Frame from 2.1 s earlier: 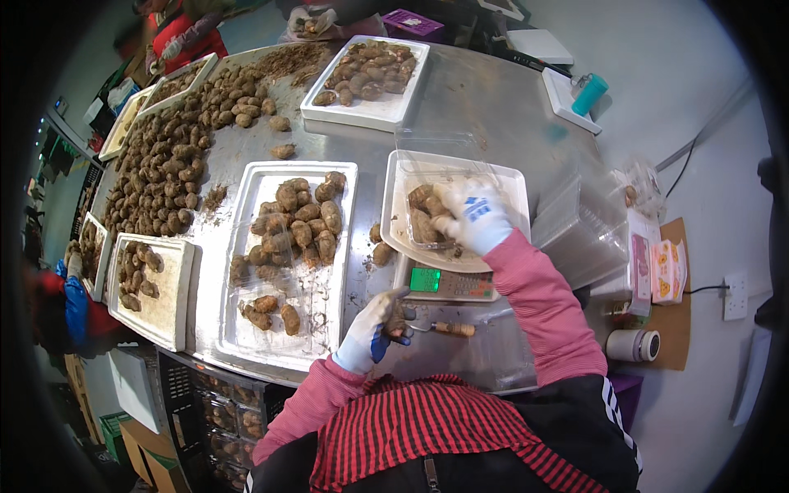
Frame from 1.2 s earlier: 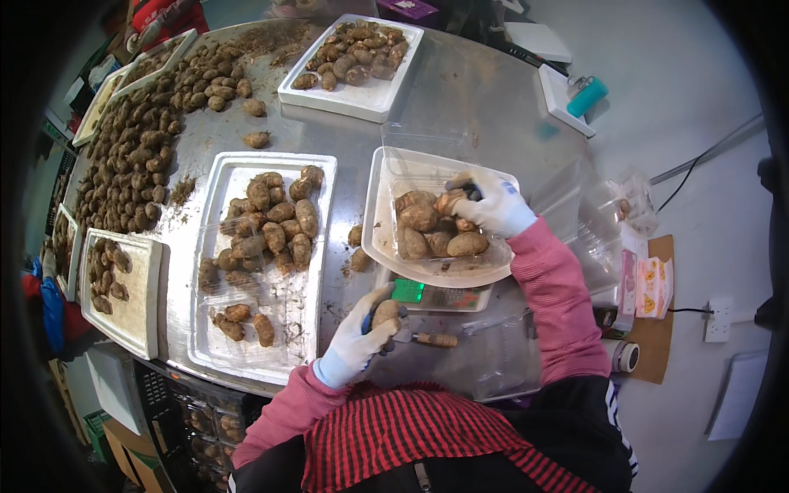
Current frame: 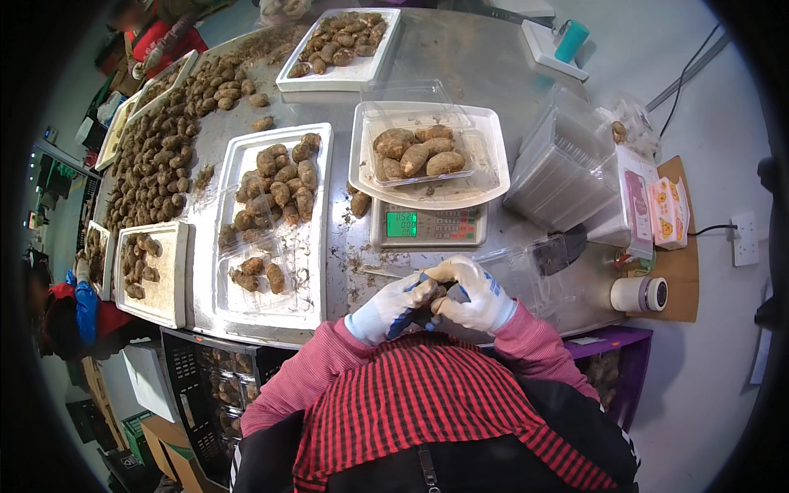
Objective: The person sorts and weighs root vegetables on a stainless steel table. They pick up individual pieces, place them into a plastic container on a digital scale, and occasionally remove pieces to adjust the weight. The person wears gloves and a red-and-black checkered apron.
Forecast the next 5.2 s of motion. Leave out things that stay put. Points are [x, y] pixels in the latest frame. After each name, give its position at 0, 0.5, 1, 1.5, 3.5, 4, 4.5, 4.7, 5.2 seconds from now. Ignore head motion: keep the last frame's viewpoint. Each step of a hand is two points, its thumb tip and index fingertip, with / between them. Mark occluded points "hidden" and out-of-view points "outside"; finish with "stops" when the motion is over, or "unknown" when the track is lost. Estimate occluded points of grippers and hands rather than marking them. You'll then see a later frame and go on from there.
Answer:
taro with reddish cut end: [434, 293] [420, 274] [416, 125] [422, 129] stops
small tan taro: hidden hidden hidden hidden [483, 215] [493, 280] [489, 291] stops
left hand: [425, 280]/[445, 277] [417, 253]/[430, 258] [410, 123]/[411, 106] [248, 193]/[262, 176] [288, 252]/[307, 243] [347, 289]/[361, 284] [231, 281]/[213, 272] [242, 286]/[235, 273] [233, 304]/[225, 297]
right hand: [440, 297]/[438, 269] [454, 271]/[451, 260] [452, 250]/[447, 241] [509, 215]/[504, 200] [506, 208]/[489, 206] [506, 272]/[501, 277] [497, 253]/[502, 244] [475, 214]/[475, 199] [461, 146]/[461, 131]

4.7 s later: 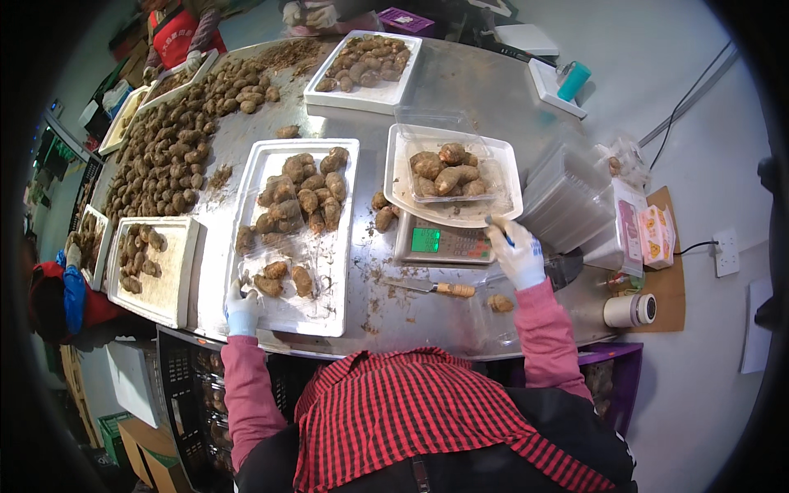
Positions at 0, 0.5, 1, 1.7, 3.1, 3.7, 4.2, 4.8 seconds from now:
oval tan taro: [475, 187] [475, 187] [476, 169] [464, 263] [458, 178] stops
clear plastic clamshell container: [280, 267] [260, 273] [266, 271] [266, 271] [266, 271] [266, 271] [269, 275] [261, 266]
left hand: [251, 291]/[244, 278] [241, 309]/[231, 301] [201, 296]/[189, 290] [465, 268]/[463, 261] [433, 317]/[438, 305] [270, 318]/[256, 302] [284, 318]/[281, 318] [279, 272]/[272, 251]
right hand: [494, 233]/[493, 220] [483, 173]/[483, 160] [476, 175]/[483, 161] [504, 290]/[505, 274] [515, 257]/[506, 252] [395, 299]/[389, 292] [324, 215]/[329, 194] [334, 227]/[334, 215]

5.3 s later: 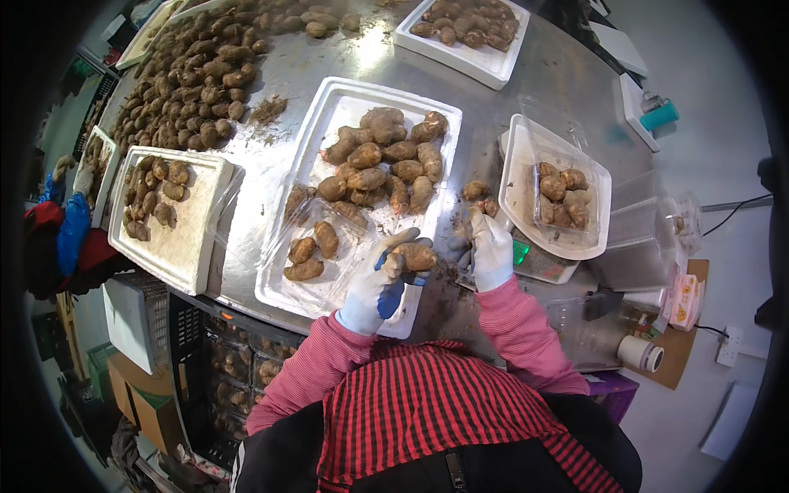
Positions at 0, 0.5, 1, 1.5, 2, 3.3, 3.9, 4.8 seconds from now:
pink-tipped oval taro: [414, 256] [415, 273] [422, 281] [436, 306] [465, 317] [556, 316] stops
elongated brown taro: [397, 195] [397, 195] [397, 195] [397, 195] [397, 195] [454, 270] [442, 298] [465, 300]
left hand: [396, 257]/[410, 234] [402, 290]/[398, 255] [409, 294]/[414, 255] [425, 320]/[425, 277] [459, 328]/[458, 296] [420, 270]/[448, 265] [415, 293]/[436, 304] [451, 300]/[449, 278]
right hand: [466, 218]/[454, 229] [426, 288]/[426, 247] [458, 278]/[456, 262] [460, 261]/[455, 267] [476, 298]/[475, 289] [560, 307]/[559, 299] [445, 303]/[440, 273] [466, 300]/[464, 274]

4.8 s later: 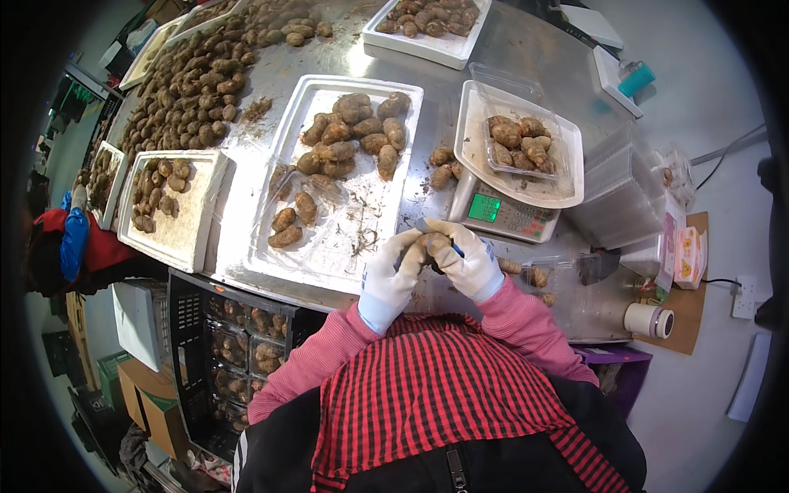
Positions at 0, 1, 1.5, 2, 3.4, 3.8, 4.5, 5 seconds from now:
elongated brown taro: [430, 248] [438, 240] [440, 240] [437, 240] [283, 218] [282, 228] stops
large ridged taro: [335, 152] [335, 152] [335, 152] [335, 152] [328, 147] [384, 181] [384, 223] [391, 234]
left hand: [417, 249]/[415, 231] [399, 233]/[431, 236] [418, 248]/[427, 232] [425, 249]/[427, 225] [286, 224]/[279, 205] [360, 206]/[373, 194] [382, 244]/[373, 209] [371, 246]/[388, 224]
right hand: [430, 247]/[429, 225] [464, 233]/[453, 217] [441, 242]/[451, 213] [457, 231]/[450, 213] [341, 164]/[344, 139] [411, 185]/[409, 171] [413, 230]/[406, 200] [422, 239]/[415, 196]

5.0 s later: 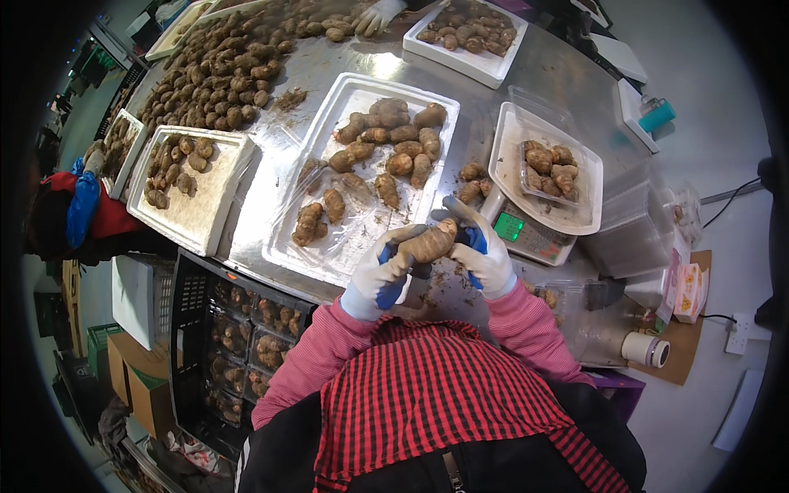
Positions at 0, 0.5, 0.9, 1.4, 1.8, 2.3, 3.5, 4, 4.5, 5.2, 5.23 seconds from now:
large ridged taro: [428, 243] [435, 244] [430, 244] [441, 244] [431, 247] [449, 239] [576, 312] [572, 308] [566, 302] stops
tapered brown taro: [387, 190] [387, 190] [387, 190] [387, 190] [387, 190] [387, 190] [385, 186] [405, 190] [420, 236] [416, 223] [420, 225]
left hand: [404, 252]/[420, 232] [425, 262]/[418, 229] [419, 241]/[416, 230] [434, 246]/[430, 223] [414, 226]/[418, 229] [404, 238]/[410, 226] [399, 198]/[385, 177] [397, 187]/[397, 171] [385, 225]/[393, 213] [413, 247]/[399, 218] [415, 249]/[399, 217]
right hand: [452, 250]/[449, 208] [451, 241]/[447, 220] [434, 261]/[443, 228] [453, 258]/[459, 228] [431, 263]/[439, 228] [475, 241]/[470, 234] [586, 315]/[585, 310] [562, 283]/[568, 273] [422, 244]/[422, 216] [448, 219]/[440, 210] [440, 223]/[433, 213]

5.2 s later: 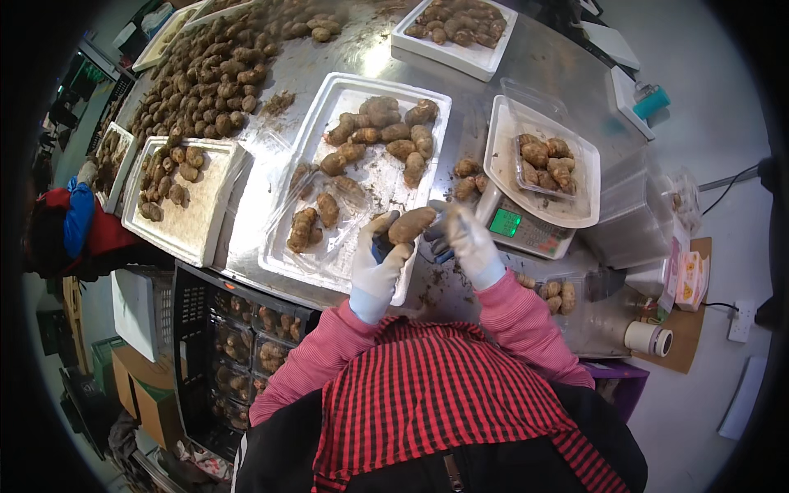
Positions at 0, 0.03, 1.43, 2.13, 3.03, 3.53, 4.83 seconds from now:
tapered brown taro: [412, 224] [416, 226] [418, 249] [399, 275] [343, 222] [343, 222] hidden
round brown taro: [397, 168] [397, 168] [397, 168] [397, 168] [412, 227] [420, 247] hidden
left hand: [410, 249]/[394, 219] [412, 251]/[393, 218] [433, 269]/[408, 236] [404, 295]/[402, 254] [398, 257]/[406, 232] [409, 244]/[416, 229] [356, 224]/[355, 210]
right hand: [444, 218]/[436, 210] [436, 223]/[428, 213] [436, 231]/[425, 214] [410, 287]/[409, 294] [419, 248]/[419, 206] [438, 207]/[431, 214] [402, 191]/[418, 158]

